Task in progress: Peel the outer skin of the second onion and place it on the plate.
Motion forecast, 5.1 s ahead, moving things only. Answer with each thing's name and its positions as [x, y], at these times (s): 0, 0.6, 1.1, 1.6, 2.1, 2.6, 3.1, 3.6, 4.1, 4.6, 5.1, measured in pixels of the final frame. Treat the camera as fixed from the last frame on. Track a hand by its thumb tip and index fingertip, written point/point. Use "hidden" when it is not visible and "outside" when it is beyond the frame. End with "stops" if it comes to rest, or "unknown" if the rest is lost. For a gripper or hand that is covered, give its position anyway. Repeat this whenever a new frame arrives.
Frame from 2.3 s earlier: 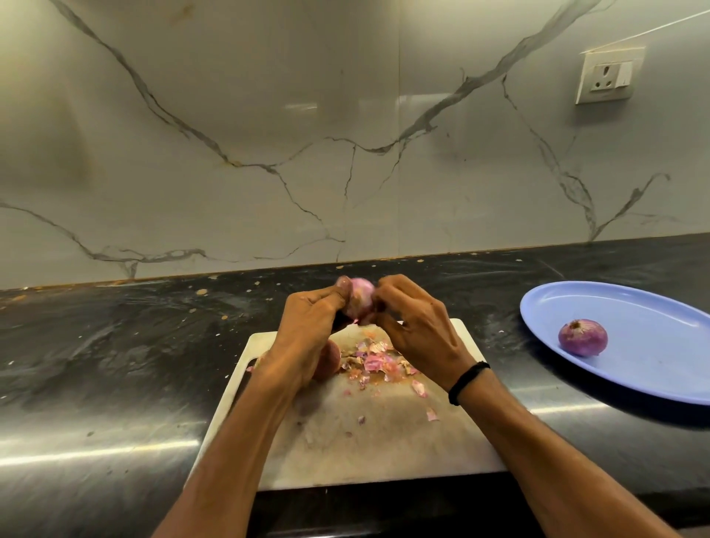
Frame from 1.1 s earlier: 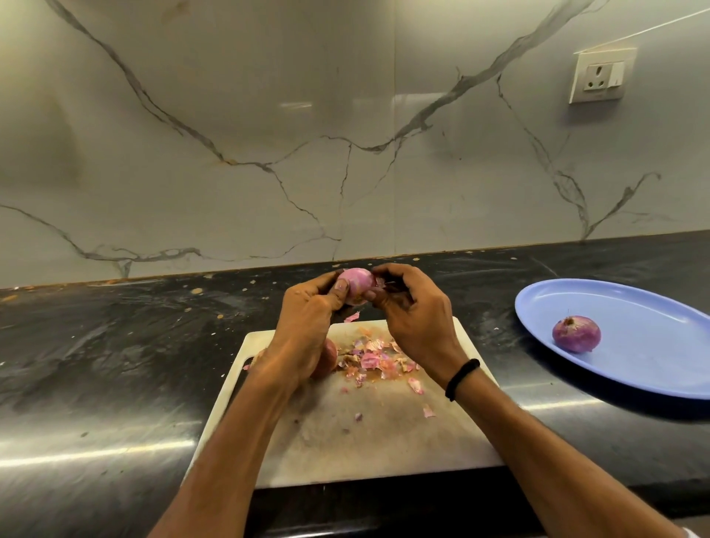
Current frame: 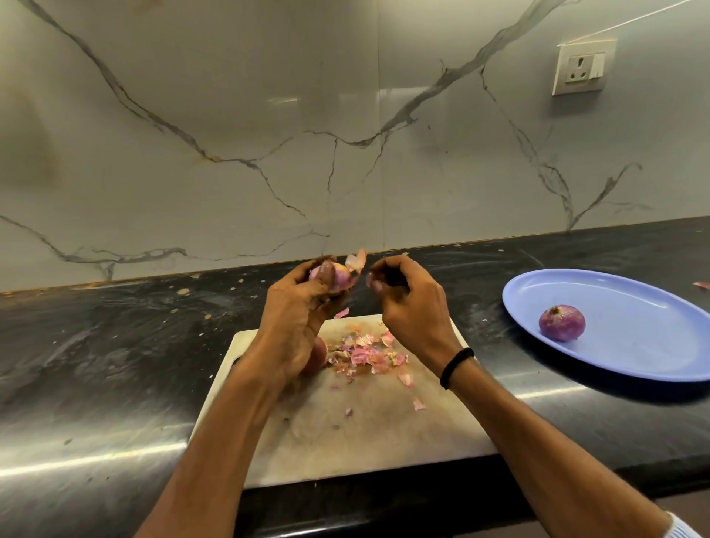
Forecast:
small red onion: [332, 277] [345, 283] [342, 283] [348, 292] [342, 288] [341, 290] [345, 291] [344, 286] stops
left hand: [330, 266]/[337, 265] [336, 271]/[346, 275] [325, 262]/[345, 286] [336, 272]/[348, 292] [336, 275]/[348, 290] [322, 266]/[342, 290] [331, 266]/[350, 289] [332, 268]/[346, 283] [324, 270]/[343, 272] [322, 271]/[340, 272] [330, 273]/[337, 267]
right hand: [371, 284]/[374, 271] [387, 286]/[375, 279] [359, 293]/[362, 252] [384, 281]/[375, 275] [369, 288]/[365, 279] [369, 294]/[360, 266] [344, 309]/[359, 277] [351, 300]/[362, 284] [336, 315]/[356, 272] [345, 308]/[360, 294] [363, 289]/[362, 275]

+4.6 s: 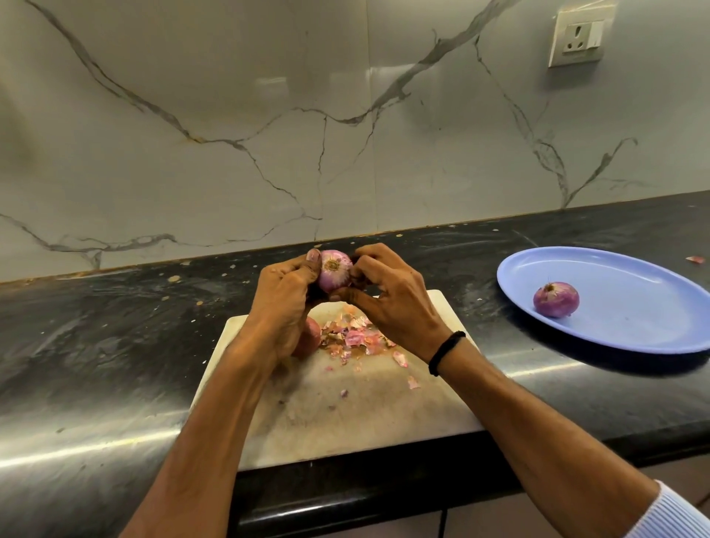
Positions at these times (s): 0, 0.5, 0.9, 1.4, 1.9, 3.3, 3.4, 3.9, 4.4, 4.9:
left hand: [313, 252]/[331, 253] [321, 254]/[328, 249] [330, 260]/[330, 254] [314, 257]/[319, 255] [303, 252]/[311, 244] [327, 270]/[332, 257] [322, 266]/[329, 259] [310, 256]/[314, 248] [328, 264]/[323, 248] [314, 260]/[318, 261]
right hand: [338, 290]/[352, 275] [355, 270]/[354, 255] [364, 264]/[359, 255] [364, 268]/[353, 260] [355, 263]/[356, 240] [363, 267]/[353, 259] [367, 268]/[356, 258] [363, 259]/[360, 250] [356, 266]/[355, 257] [371, 276]/[360, 263]

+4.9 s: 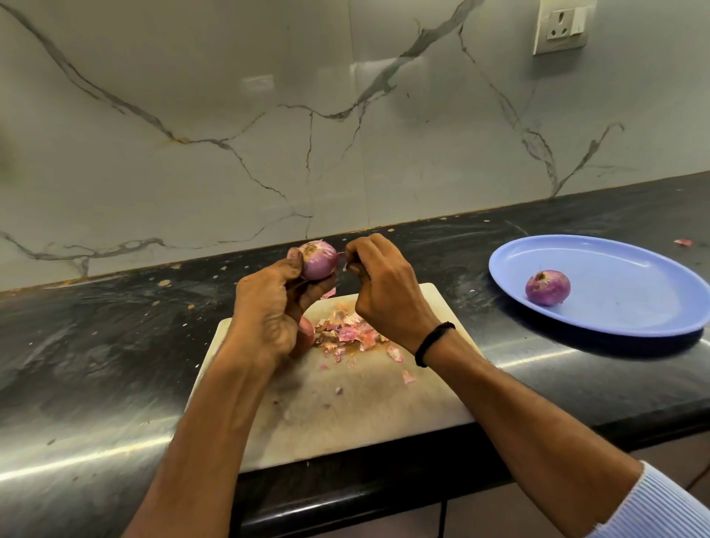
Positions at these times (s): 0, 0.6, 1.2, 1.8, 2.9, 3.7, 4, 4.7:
small red onion: [317, 260] [319, 272] [332, 262] [333, 270] [345, 255] [343, 269] stops
left hand: [303, 257]/[308, 258] [293, 238]/[310, 266] [331, 258]/[322, 249] [328, 270]/[322, 249] [293, 251]/[300, 261] [330, 269]/[324, 266] [323, 271]/[320, 268] [324, 271]/[321, 263]
right hand: [362, 271]/[351, 259] [340, 294]/[329, 232] [330, 285]/[336, 235] [324, 296]/[334, 243] [336, 284]/[348, 236] [339, 296]/[341, 250] [338, 298]/[341, 252] [338, 297]/[346, 249]

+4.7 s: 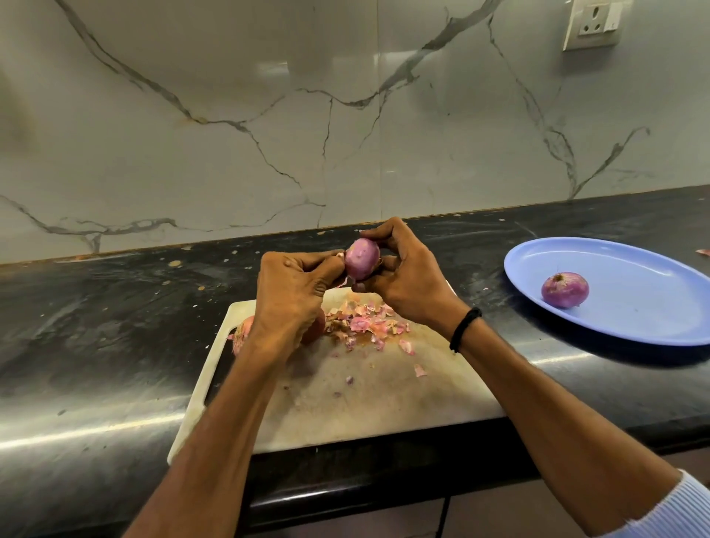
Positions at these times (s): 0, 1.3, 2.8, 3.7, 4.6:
left hand: [341, 259]/[338, 251] [328, 254]/[320, 227] [358, 255]/[348, 245] stops
right hand: [353, 286]/[364, 239] [379, 228]/[357, 246] [378, 241]/[357, 240] [378, 244]/[356, 241] [379, 248]/[358, 246]

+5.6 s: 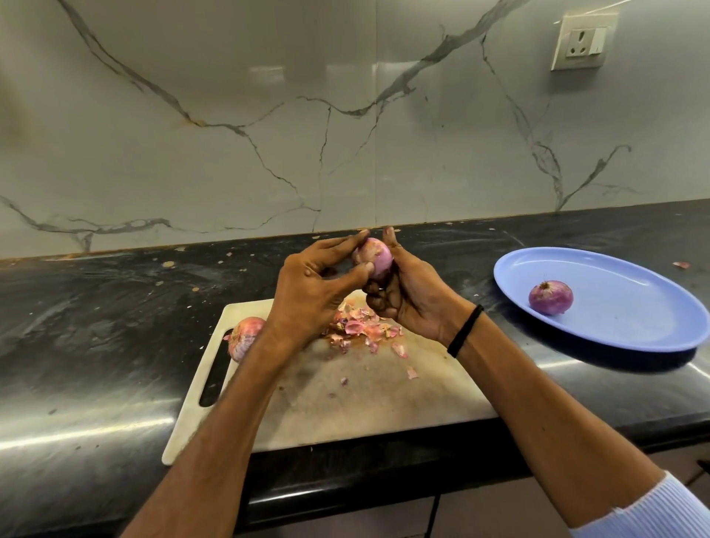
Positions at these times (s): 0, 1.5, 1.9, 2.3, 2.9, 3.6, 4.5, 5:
small red onion: [374, 258] [380, 261] [367, 276] [358, 274] [365, 271] [363, 269] [362, 271] [367, 268]
left hand: [374, 268]/[365, 232] [379, 261]/[370, 229] [361, 252]/[362, 244] [335, 252]/[337, 239] [358, 259]/[356, 248] [362, 265]/[365, 249] [363, 262]/[363, 247] [367, 266]/[366, 252]
right hand: [386, 230]/[353, 269] [385, 242]/[369, 277] [378, 236]/[354, 290] [362, 241]/[341, 289] [375, 233]/[364, 286] [375, 238]/[364, 285] [375, 239]/[364, 286] [381, 237]/[370, 285]

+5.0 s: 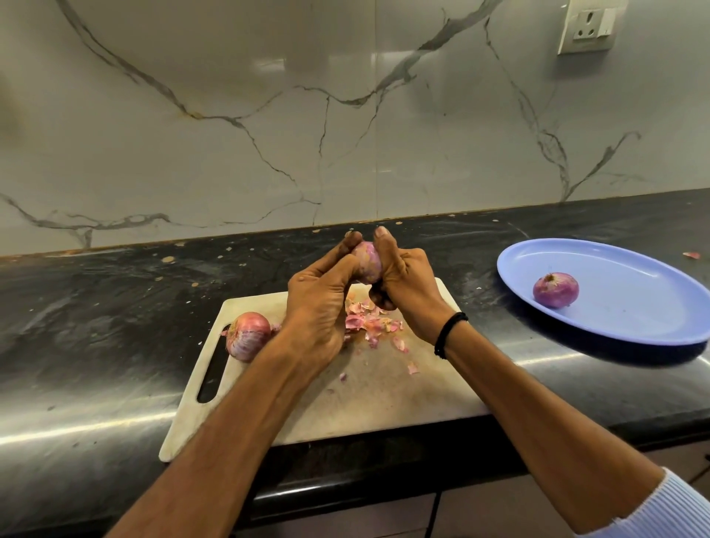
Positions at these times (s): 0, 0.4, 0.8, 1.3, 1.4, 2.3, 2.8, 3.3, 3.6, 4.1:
small red onion: [366, 262] [362, 268] [371, 256] [376, 250] [374, 252] [370, 249] [358, 245] [348, 245] [351, 256] [337, 240]
left hand: [366, 259]/[364, 244] [368, 262]/[364, 245] [365, 261]/[366, 239] [372, 258]/[360, 235] [365, 258]/[357, 237] [326, 243]/[335, 235] [368, 268]/[357, 218] [355, 271]/[346, 218] [358, 283]/[350, 227] [353, 263]/[332, 212]
right hand: [380, 230]/[369, 279] [372, 233]/[368, 283] [386, 222]/[369, 268] [396, 218]/[364, 260] [394, 219]/[369, 266] [387, 222]/[354, 259] [385, 218]/[355, 252] [366, 246]/[362, 238] [365, 253]/[366, 247] [380, 240]/[376, 231]

